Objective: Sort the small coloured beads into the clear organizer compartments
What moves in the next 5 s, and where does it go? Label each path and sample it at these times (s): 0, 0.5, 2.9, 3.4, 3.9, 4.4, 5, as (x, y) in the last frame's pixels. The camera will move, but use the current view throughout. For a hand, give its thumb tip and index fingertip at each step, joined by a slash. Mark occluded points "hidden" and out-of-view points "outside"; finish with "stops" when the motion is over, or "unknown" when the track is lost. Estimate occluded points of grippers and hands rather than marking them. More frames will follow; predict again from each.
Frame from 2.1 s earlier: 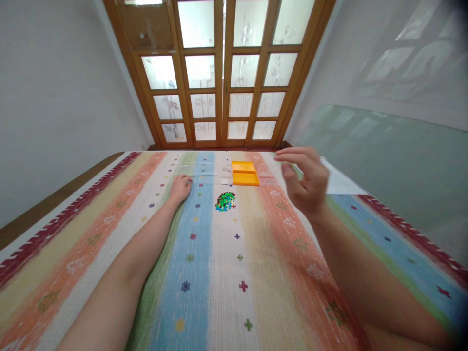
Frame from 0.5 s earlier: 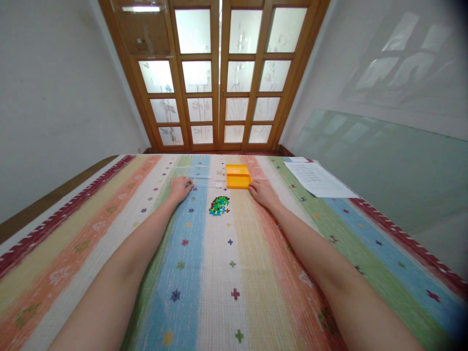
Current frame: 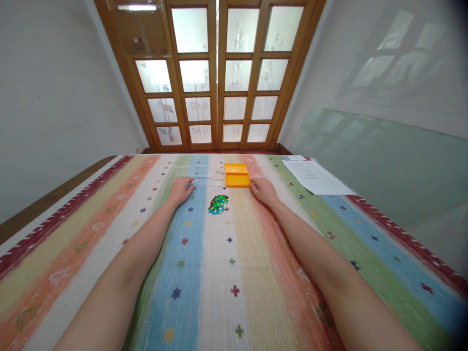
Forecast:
left hand: (193, 187)/(194, 180) (194, 189)/(195, 183) (224, 203)/(228, 197) (224, 203)/(229, 197) (221, 209)/(224, 193) (215, 210)/(214, 192) (212, 210)/(210, 193)

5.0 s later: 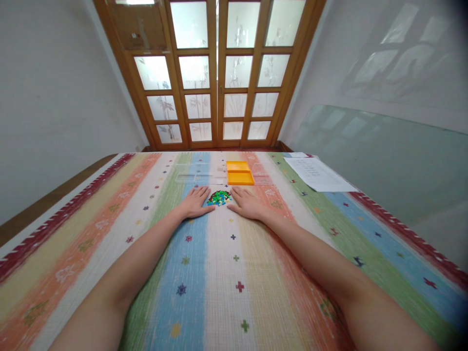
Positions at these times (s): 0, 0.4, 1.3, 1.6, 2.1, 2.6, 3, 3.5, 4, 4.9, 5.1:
green bead: hidden hidden hidden hidden (212, 191) (201, 180) (185, 177) hidden hidden hidden hidden
left hand: (215, 207)/(212, 191) (218, 205)/(212, 191) (215, 200)/(218, 195) (211, 197)/(214, 195) (212, 194)/(213, 194) (199, 181)/(201, 180) (183, 177)/(186, 176) (182, 181)/(185, 173) (185, 182)/(189, 175) (201, 188)/(207, 185) (206, 192)/(211, 190)
right hand: (227, 206)/(229, 192) (227, 207)/(228, 192) (225, 200)/(223, 198) (223, 195)/(223, 197) (224, 195)/(224, 197) (229, 193)/(225, 194) (225, 196)/(223, 198) (225, 196)/(223, 198) (225, 196)/(223, 198) (214, 212)/(209, 211) (213, 211)/(209, 211)

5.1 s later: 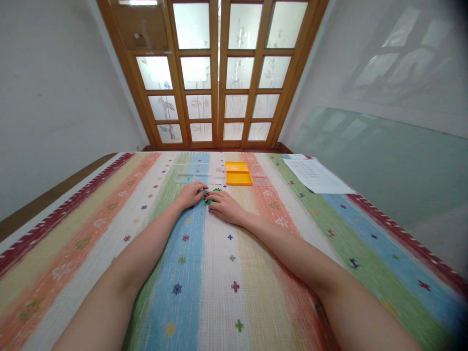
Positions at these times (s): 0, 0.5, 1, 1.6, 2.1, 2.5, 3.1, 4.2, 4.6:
dark red bead: hidden hidden hidden (201, 184) (200, 179) (198, 174) stops
green bead: hidden hidden hidden hidden hidden hidden hidden (202, 183) (184, 176)
left hand: (203, 192)/(209, 190) (203, 198)/(206, 199) (202, 197)/(206, 198) (201, 188)/(203, 187) (198, 184)/(202, 179) (199, 186)/(201, 174) (206, 192)/(210, 192) (203, 187)/(203, 185) (183, 178)/(183, 174)
right hand: (211, 210)/(207, 211) (252, 174)/(249, 173) (257, 177)/(255, 174) (239, 185)/(235, 185) (238, 186)/(235, 186) (237, 186)/(234, 187) (229, 191)/(227, 191) stops

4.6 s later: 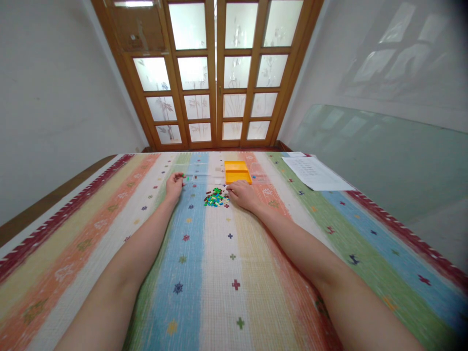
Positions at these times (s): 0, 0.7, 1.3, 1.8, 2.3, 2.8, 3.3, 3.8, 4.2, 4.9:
pale yellow bead: hidden hidden (224, 199) (235, 182) (243, 176) stops
white bead: hidden hidden hidden hidden hidden hidden hidden hidden (215, 207) (222, 172)
left hand: (183, 179)/(183, 175) (186, 180)/(186, 174) (193, 183)/(196, 177) (195, 185)/(198, 178) (196, 187)/(200, 180) (198, 187)/(202, 184) (199, 187)/(203, 185) (198, 188)/(203, 186) (198, 188)/(203, 187) (202, 191)/(206, 190)
right hand: (229, 191)/(227, 192) (231, 200)/(228, 201) (226, 201)/(224, 203) (235, 186)/(235, 186) (246, 179)/(244, 172) (230, 196)/(226, 198) (227, 204)/(224, 204) (230, 194)/(228, 194) (220, 212)/(218, 212) (224, 173)/(222, 174)

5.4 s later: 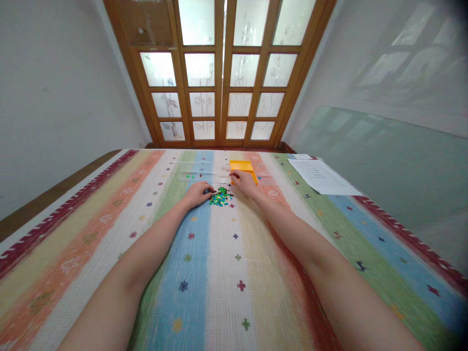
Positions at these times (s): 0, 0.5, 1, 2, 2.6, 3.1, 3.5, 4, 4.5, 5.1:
dark red bead: (213, 191) (212, 185) (204, 178) (207, 175) stops
green bead: hidden hidden hidden (212, 196) (211, 192) (188, 174) (186, 175) hidden hidden hidden
left hand: (212, 194)/(215, 193) (210, 188)/(211, 187) (202, 179)/(204, 178) (212, 203)/(208, 203) (213, 198)/(209, 199) (188, 172)/(187, 173) (183, 172)/(183, 171) (188, 176)/(190, 174) (202, 183)/(204, 183) (208, 187)/(211, 188)
right hand: (233, 177)/(229, 177) (232, 190)/(229, 191) (231, 191)/(229, 193) (231, 192)/(228, 193) (237, 191)/(233, 192) (236, 192)/(232, 194) (236, 191)/(232, 194) (232, 193)/(228, 192) (227, 197)/(224, 197) (225, 197)/(224, 197)

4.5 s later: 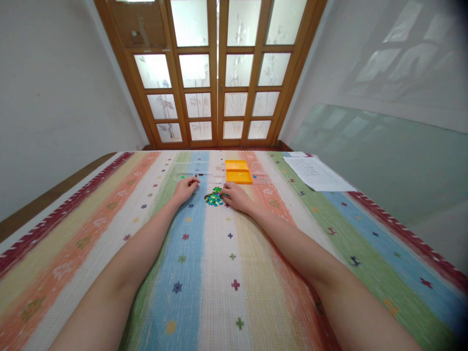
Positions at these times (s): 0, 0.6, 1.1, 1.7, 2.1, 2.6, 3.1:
blue bead: hidden hidden (219, 195) (251, 171) (260, 174) stops
left hand: (197, 183)/(200, 183) (203, 188)/(206, 188) (204, 189)/(207, 189) (205, 190)/(207, 190) (205, 191)/(207, 190) (205, 191)/(208, 191) (204, 198)/(209, 197)
right hand: (223, 197)/(219, 197) (220, 197)/(219, 197) (220, 198)/(218, 197) (253, 174)/(251, 175) (261, 173)/(261, 176) (234, 187)/(231, 188) (229, 194)/(228, 194)

